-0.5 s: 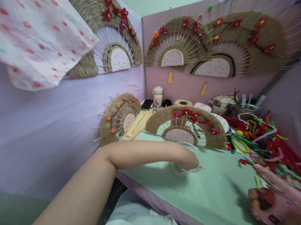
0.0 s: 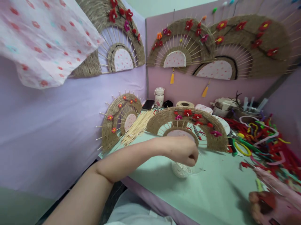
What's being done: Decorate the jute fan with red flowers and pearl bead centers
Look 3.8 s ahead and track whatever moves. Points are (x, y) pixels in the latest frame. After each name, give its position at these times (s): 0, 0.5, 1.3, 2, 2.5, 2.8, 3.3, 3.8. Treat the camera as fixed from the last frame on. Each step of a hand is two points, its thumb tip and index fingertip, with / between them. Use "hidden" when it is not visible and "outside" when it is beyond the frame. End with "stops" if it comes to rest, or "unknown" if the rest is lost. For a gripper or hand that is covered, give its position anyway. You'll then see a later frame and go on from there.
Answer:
pink hot glue gun: hidden (259, 195) (183, 184) stops
small white pearl bead: hidden (159, 146) (158, 151) (158, 151) stops
left hand: (190, 165)/(190, 168) (159, 143)/(157, 144) (159, 147)/(159, 146) (158, 150)/(157, 149) (160, 152)/(158, 151) (160, 152)/(159, 151) (160, 153)/(159, 153) (160, 153)/(159, 154)

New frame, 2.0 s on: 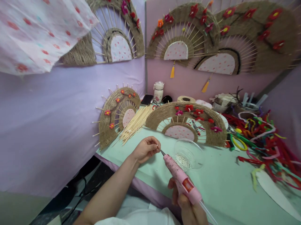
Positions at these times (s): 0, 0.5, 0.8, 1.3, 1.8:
right hand: (180, 188)/(170, 166) (183, 190)/(171, 165) (182, 188)/(170, 165) (177, 189)/(170, 166) (176, 190)/(168, 178)

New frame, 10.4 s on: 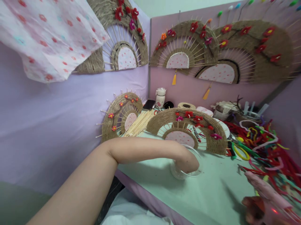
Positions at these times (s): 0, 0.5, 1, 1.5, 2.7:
pink hot glue gun: (270, 199) (269, 198) (193, 196) (182, 187) (177, 186)
small white pearl bead: hidden (161, 156) (155, 145) (156, 147) (157, 152)
right hand: (269, 204)/(247, 180) (275, 208)/(243, 174) (185, 209)/(170, 185) (180, 202)/(169, 194) (174, 198)/(167, 193)

